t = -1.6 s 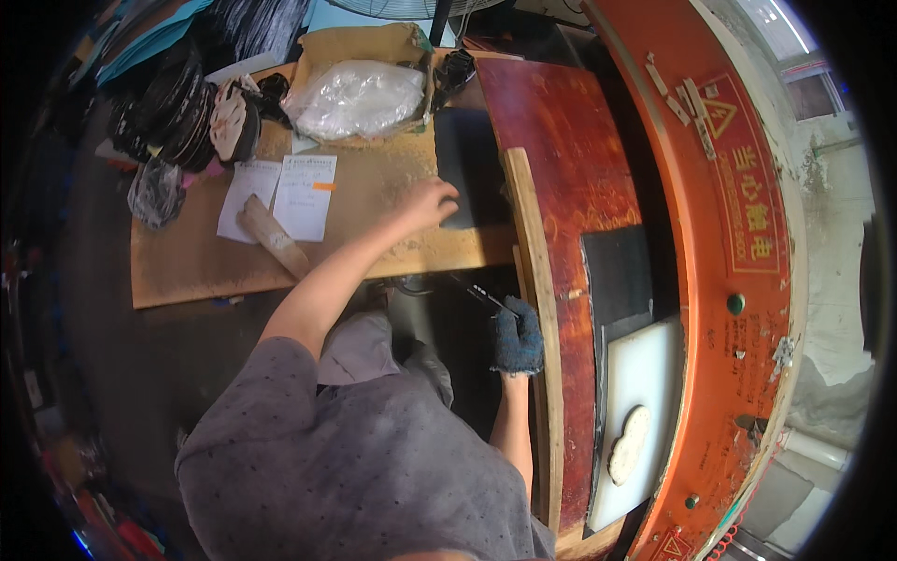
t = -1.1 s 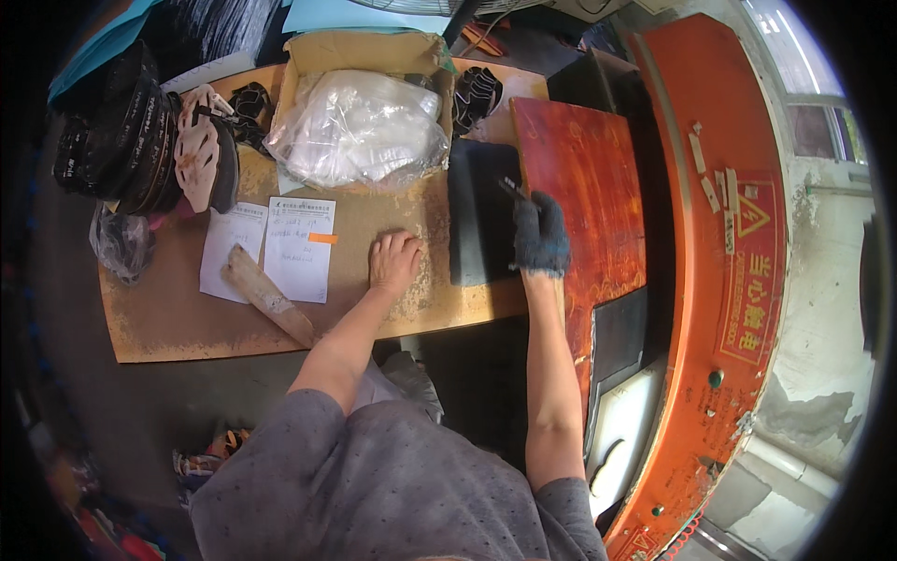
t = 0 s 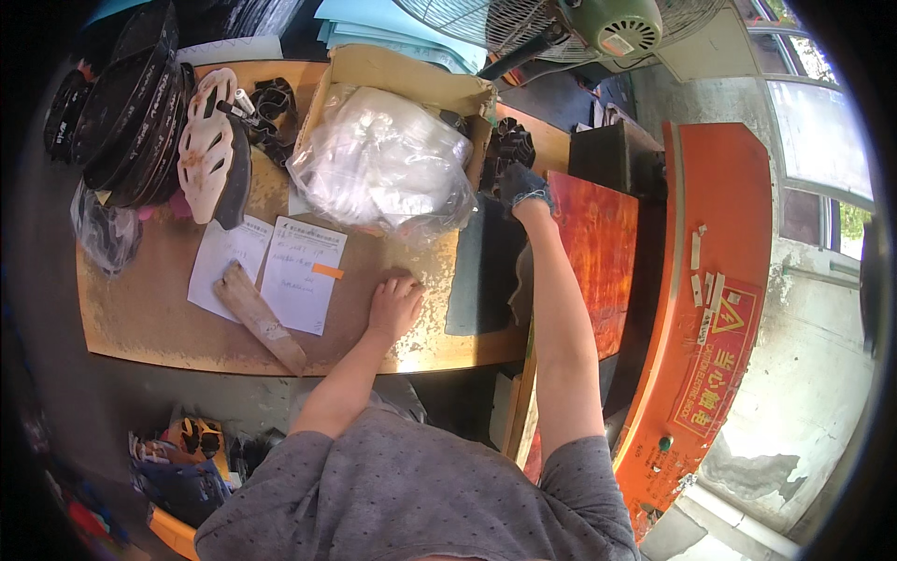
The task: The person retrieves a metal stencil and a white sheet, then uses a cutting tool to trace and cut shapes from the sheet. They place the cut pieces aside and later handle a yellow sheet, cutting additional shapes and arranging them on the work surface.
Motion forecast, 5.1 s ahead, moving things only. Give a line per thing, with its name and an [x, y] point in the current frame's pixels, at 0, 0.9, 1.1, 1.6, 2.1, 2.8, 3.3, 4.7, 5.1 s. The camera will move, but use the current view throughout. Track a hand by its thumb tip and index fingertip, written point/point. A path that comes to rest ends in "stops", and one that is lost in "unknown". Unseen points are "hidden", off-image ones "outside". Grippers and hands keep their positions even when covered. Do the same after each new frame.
cream scalloped cutting die: [562, 503] [562, 503] [562, 503] [562, 503] [562, 503] [562, 503] [562, 503] [528, 552] [560, 513]
red wooden sliding press table: [591, 288] [591, 288] [591, 288] [591, 288] [591, 288] [591, 288] [591, 288] [534, 534] [545, 524]
left hand: [419, 300]/[422, 292] [420, 301]/[421, 293] [420, 300]/[422, 292] [418, 305]/[418, 295] [416, 305]/[415, 296] [399, 272]/[400, 262] [441, 320]/[447, 314] [513, 456]/[512, 454] [512, 463]/[512, 463]
right hand: [498, 182]/[503, 177] [488, 159]/[509, 143] [506, 169]/[519, 144] [507, 117]/[513, 113] [493, 127]/[495, 123] [522, 421]/[520, 409] [525, 505]/[551, 509] [519, 545]/[518, 551] [543, 512]/[553, 514]

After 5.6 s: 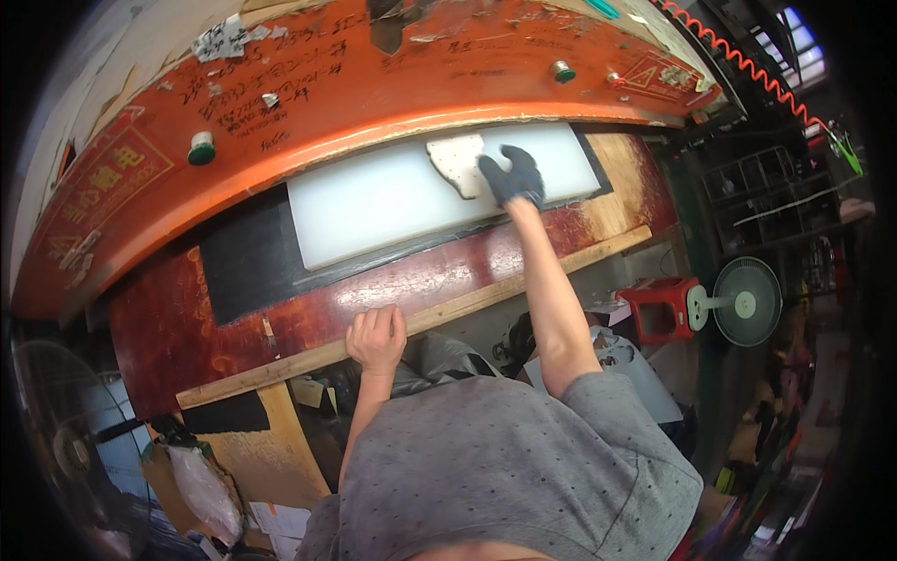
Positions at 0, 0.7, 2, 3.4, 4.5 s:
red wooden sliding press table: [406, 280] [413, 241] [385, 232] stops
left hand: [394, 309]/[392, 312] [367, 301]/[363, 303] [365, 354]/[356, 357] [517, 315]/[513, 321] [507, 354]/[501, 354]
right hand: [480, 164]/[504, 155] [572, 301]/[573, 298] [703, 184]/[702, 184] [717, 160]/[713, 169] [670, 173]/[667, 170]

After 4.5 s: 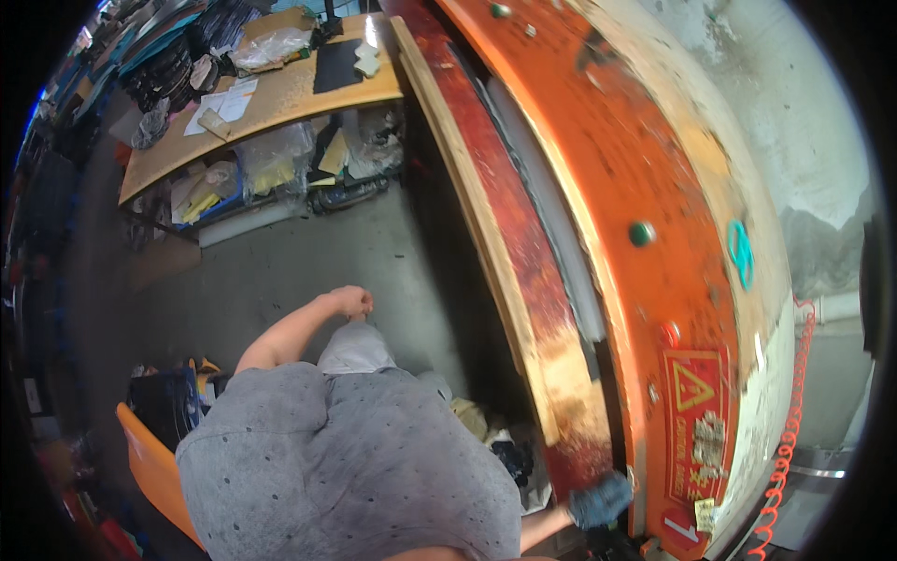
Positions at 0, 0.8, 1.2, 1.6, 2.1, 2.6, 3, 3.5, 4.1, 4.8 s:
two-lobed wooden cutting die: [367, 58] [367, 58] [370, 60] [370, 62] [391, 168] [444, 428] outside [506, 532] [434, 327] [355, 64]
left hand: [369, 309]/[369, 307] [278, 125]/[267, 119] [284, 130]/[268, 125] [282, 135]/[265, 129] [279, 119]/[270, 121] [276, 163]/[273, 169] [374, 239]/[372, 239] [372, 282]/[367, 281] [355, 214]/[356, 208] [301, 138]/[290, 125]
right hand: [612, 476]/[613, 476] [362, 110]/[382, 103] [361, 73]/[387, 69] [363, 67]/[381, 67] [400, 182]/[400, 176] [441, 432]/[446, 420] outside [505, 528]/[506, 524] [461, 432]/[460, 429] [354, 76]/[370, 77]

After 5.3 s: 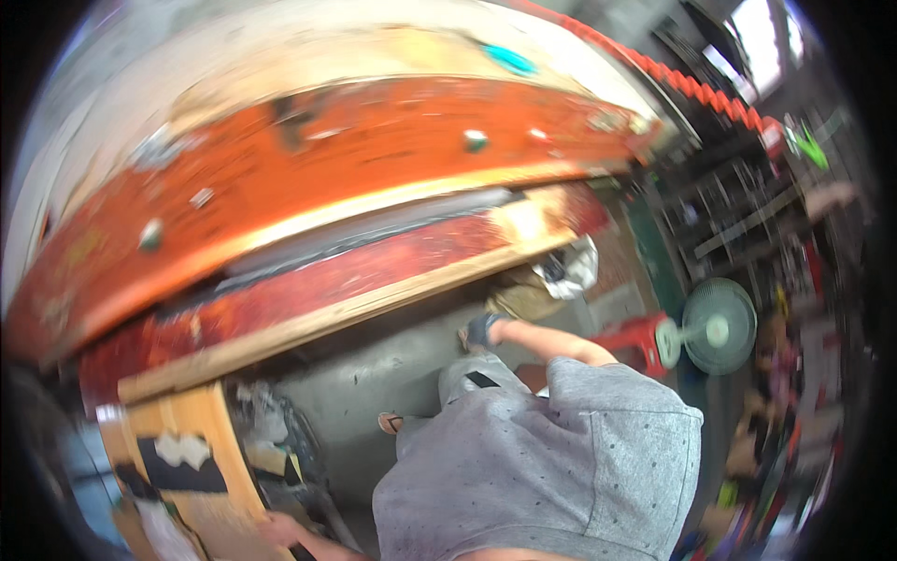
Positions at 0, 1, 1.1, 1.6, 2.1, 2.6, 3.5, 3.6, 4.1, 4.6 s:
metal crank handle: hidden [658, 170] [658, 170] [643, 183] [642, 185] [629, 192] [615, 206] hidden hidden hidden
left hand: [263, 510]/[256, 521] [554, 281]/[546, 279] [555, 272]/[547, 268] [575, 258]/[570, 251] [585, 252]/[581, 246] [590, 239]/[587, 235] [629, 198]/[630, 192] [641, 191]/[643, 183] [656, 198]/[661, 195] [662, 192]/[666, 190]
right hand: [473, 349]/[474, 343] [579, 238]/[576, 243] [597, 229]/[590, 234] [624, 207]/[619, 208] [642, 192]/[636, 191] [637, 194]/[630, 194] [620, 200]/[618, 196] [619, 201]/[618, 202] [614, 192]/[615, 194] [623, 192]/[622, 189]

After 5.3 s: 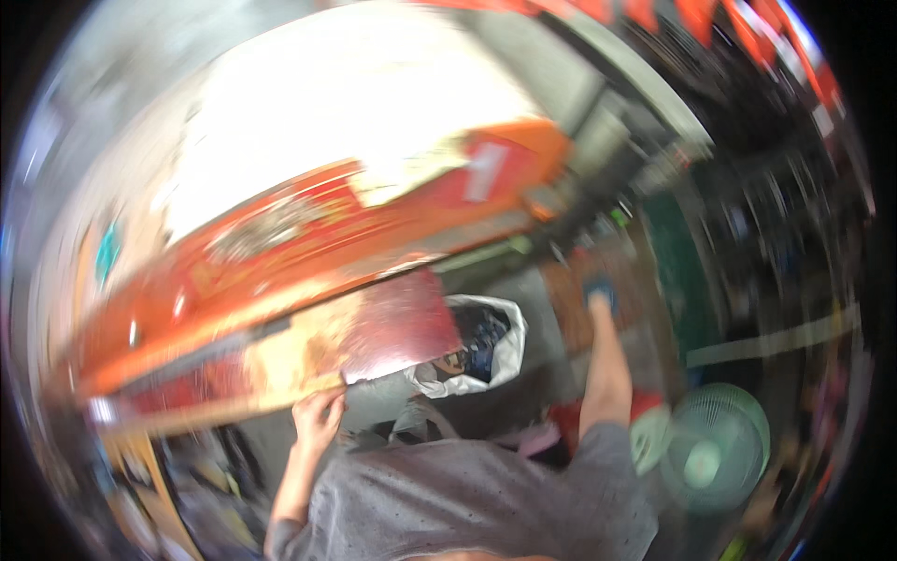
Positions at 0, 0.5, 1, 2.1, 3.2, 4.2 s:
red wooden sliding press table: [266, 367] [266, 367] [266, 367] [266, 367] [174, 393] [190, 418]
left hand: [343, 397]/[345, 391] [288, 455]/[286, 450] [226, 528]/[226, 525] [202, 543]/[198, 543] [150, 421]/[145, 412] [130, 378]/[131, 372]
right hand: [585, 282]/[589, 285] [436, 399]/[438, 396] [205, 417]/[193, 403] [199, 468]/[207, 461] [188, 425]/[192, 411] [305, 326]/[338, 323]

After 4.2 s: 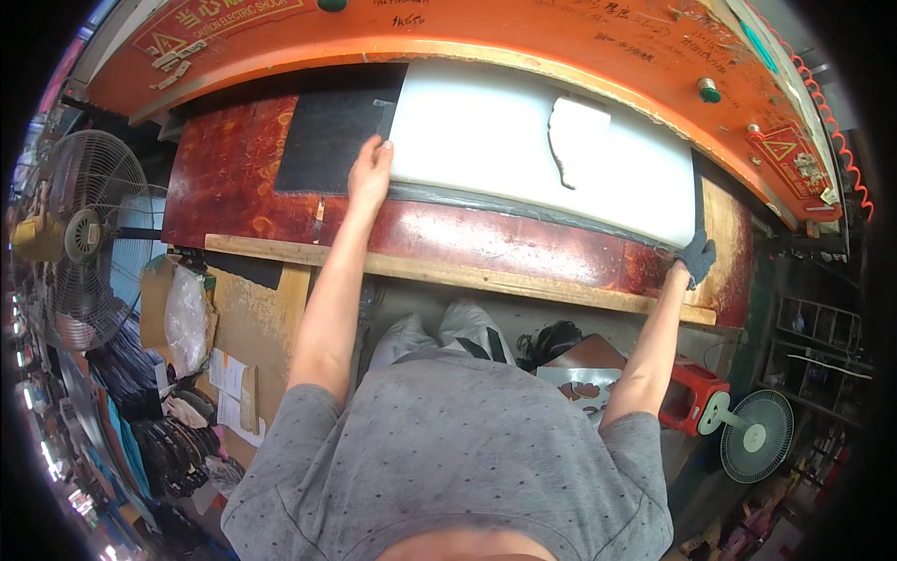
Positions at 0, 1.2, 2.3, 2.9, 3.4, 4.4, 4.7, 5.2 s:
cream scalloped cutting die: [576, 137] [576, 137] [721, 234] [718, 276] stops
white cutting board: [544, 151] [539, 144] [562, 154] stops
orange-yellow sheet: [547, 560] [547, 560] [547, 560] [547, 560] [547, 560] [572, 558] stops
left hand: [385, 146]/[373, 139] [407, 171]/[392, 161] [413, 265]/[408, 252] [400, 245]/[402, 238] [399, 214]/[396, 205] [446, 378]/[445, 368] [450, 386]/[449, 377] [436, 404]/[431, 397]
right hand: [698, 230]/[703, 239] [672, 201]/[693, 201] [702, 242]/[722, 236] [621, 379]/[627, 379] [442, 480]/[444, 478] [569, 505]/[573, 502] [577, 508]/[582, 505] [554, 520]/[561, 517]

